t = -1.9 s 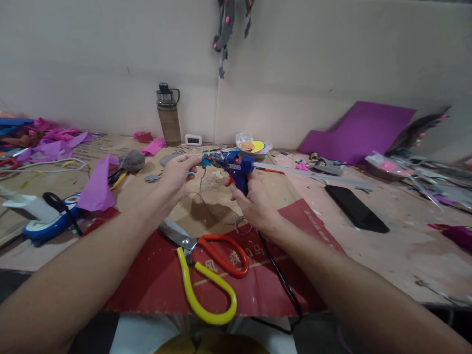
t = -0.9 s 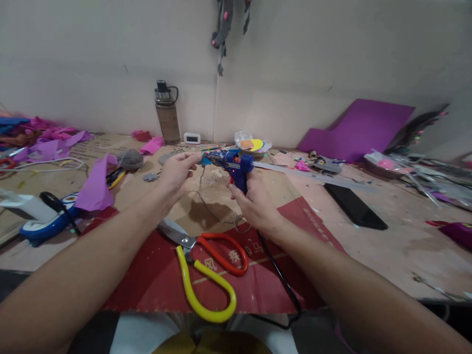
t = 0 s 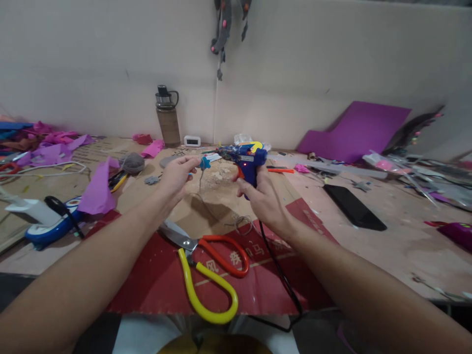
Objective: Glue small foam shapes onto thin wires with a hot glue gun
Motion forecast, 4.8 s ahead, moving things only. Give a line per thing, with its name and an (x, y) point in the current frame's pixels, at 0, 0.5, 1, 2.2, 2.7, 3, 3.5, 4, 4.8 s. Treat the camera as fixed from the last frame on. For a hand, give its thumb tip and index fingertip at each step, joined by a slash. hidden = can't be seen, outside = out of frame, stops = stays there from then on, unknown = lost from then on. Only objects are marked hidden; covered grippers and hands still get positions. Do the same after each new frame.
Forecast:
blue hot glue gun: (246, 157) (252, 162) (245, 175) hidden hidden hidden hidden hidden hidden
blue foam star on thin wire: (205, 163) (207, 165) (212, 169) (216, 170) (218, 172) (218, 173) (219, 172) (221, 173) (222, 178)
left hand: (202, 160)/(200, 162) (206, 161)/(202, 165) (211, 165)/(208, 167) (214, 166)/(211, 168) (218, 168)/(212, 169) (218, 168)/(213, 169) (219, 167)/(218, 170) (221, 168)/(219, 173) (225, 171)/(222, 177)
right hand: (239, 176)/(240, 169) (251, 173)/(258, 169) (247, 173)/(255, 174) (222, 169)/(224, 174) stops

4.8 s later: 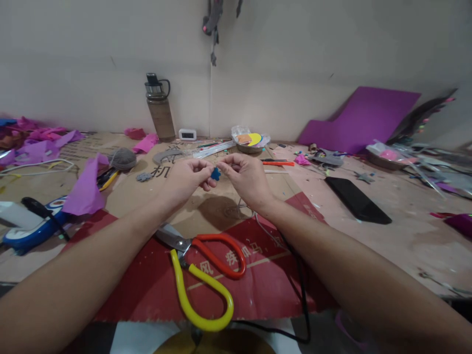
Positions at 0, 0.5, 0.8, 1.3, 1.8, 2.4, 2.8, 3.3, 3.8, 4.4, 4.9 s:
blue hot glue gun: hidden hidden hidden hidden hidden hidden hidden hidden (244, 173) (243, 171) (253, 148)
blue foam star on thin wire: (215, 174) (216, 176) (215, 175) (215, 175) (217, 175) (216, 180) (215, 180) (212, 174) (197, 156) (195, 150) (196, 158)
left hand: (218, 166)/(215, 173) (220, 169)/(215, 176) (218, 168)/(214, 175) (218, 171)/(214, 175) (218, 167)/(217, 170) (214, 177)/(217, 179) (214, 178)/(213, 180) (211, 171)/(209, 173) (196, 153)/(191, 154) (191, 150)/(188, 151) (195, 155)/(192, 159)
right hand: (217, 163)/(218, 168) (222, 165)/(224, 168) (220, 165)/(219, 168) (217, 166)/(218, 172) (219, 167)/(223, 173) (219, 174)/(220, 178) (218, 172)/(217, 175) (218, 170)/(220, 175) (203, 186)/(211, 200) (248, 183)/(252, 183) (244, 164)/(246, 159)

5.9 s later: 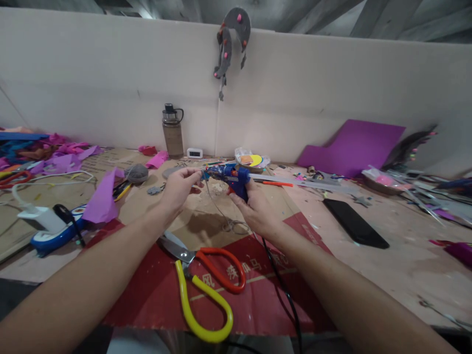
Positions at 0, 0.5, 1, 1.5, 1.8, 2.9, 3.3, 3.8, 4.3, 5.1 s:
blue hot glue gun: (234, 176) (232, 177) (232, 178) (232, 179) (232, 179) (233, 180) (233, 180) (235, 180) (234, 181) (248, 171)
right hand: (231, 192)/(228, 180) (231, 192)/(228, 183) (230, 192)/(226, 182) (229, 192)/(226, 181) (230, 193)/(225, 183) (231, 193)/(226, 183) (230, 193)/(226, 181) (230, 194)/(226, 180) (230, 194)/(226, 181) (242, 185)/(242, 179)

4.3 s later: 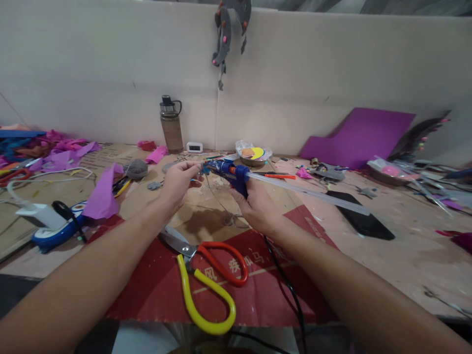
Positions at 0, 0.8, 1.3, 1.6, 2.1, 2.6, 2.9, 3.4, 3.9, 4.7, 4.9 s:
blue hot glue gun: (235, 173) (249, 163) (251, 184) (261, 190) stops
blue foam star on thin wire: (206, 170) (205, 167) (214, 173) (214, 176) (216, 174) (216, 176) (216, 177) (217, 178) (218, 179) (220, 179) (222, 181)
left hand: (204, 165)/(201, 168) (203, 164)/(199, 168) (210, 172)/(209, 173) (209, 175)/(212, 174) (218, 172)/(213, 171) (219, 173)/(215, 176) (218, 173)/(215, 176) (218, 174)/(216, 177) (220, 175)/(216, 177) (221, 176)/(220, 177) (222, 177)/(221, 179)
right hand: (231, 187)/(227, 174) (243, 178)/(243, 172) (253, 181)/(260, 185) (213, 185)/(225, 175) (221, 174)/(221, 175) (221, 175)/(223, 181) (220, 175)/(223, 183) (221, 175)/(225, 183) (222, 173)/(228, 169) (223, 175)/(224, 177) (225, 177)/(225, 179)

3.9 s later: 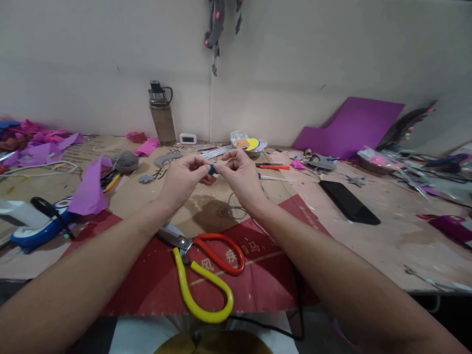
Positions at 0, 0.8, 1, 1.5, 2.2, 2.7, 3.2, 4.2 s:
blue hot glue gun: (259, 177) (259, 177) (259, 177) (259, 177) (259, 177) (259, 177) (259, 177) (243, 144)
blue foam star on thin wire: (212, 170) (214, 170) (216, 172) (215, 177) (208, 162) (196, 149) stops
left hand: (214, 166)/(210, 169) (216, 167)/(214, 168) (216, 168)/(215, 171) (216, 176)/(215, 179) (203, 163)/(203, 166) (194, 154)/(191, 157) (191, 153)/(188, 156) (190, 156)/(187, 160)
right hand: (216, 164)/(223, 160) (217, 166)/(218, 168) (219, 168)/(220, 170) (218, 174)/(217, 175) (216, 177)/(214, 183) (211, 179)/(213, 193) (251, 172)/(256, 179) (234, 165)/(236, 155)

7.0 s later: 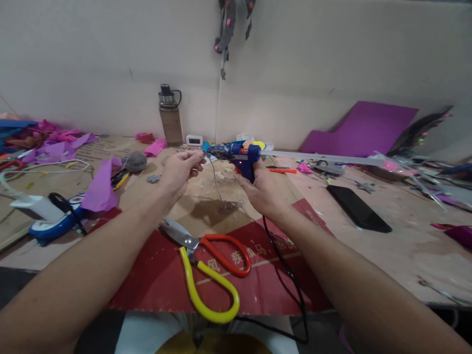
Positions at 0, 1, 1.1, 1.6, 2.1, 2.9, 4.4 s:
blue hot glue gun: (241, 155) (241, 155) (241, 154) (241, 154) (247, 153) (245, 173) (245, 173)
blue foam star on thin wire: (206, 148) (206, 148) (206, 147) (206, 147) (203, 147) (216, 157) (219, 158)
left hand: (207, 153)/(203, 160) (208, 153)/(203, 159) (208, 152)/(203, 159) (208, 153)/(203, 160) (204, 152)/(200, 159) (213, 160)/(211, 164) (219, 162)/(216, 166)
right hand: (236, 173)/(236, 149) (236, 173)/(236, 148) (236, 173)/(236, 149) (237, 172)/(236, 149) (239, 171)/(237, 155) (231, 169)/(243, 162) (221, 161)/(221, 162)

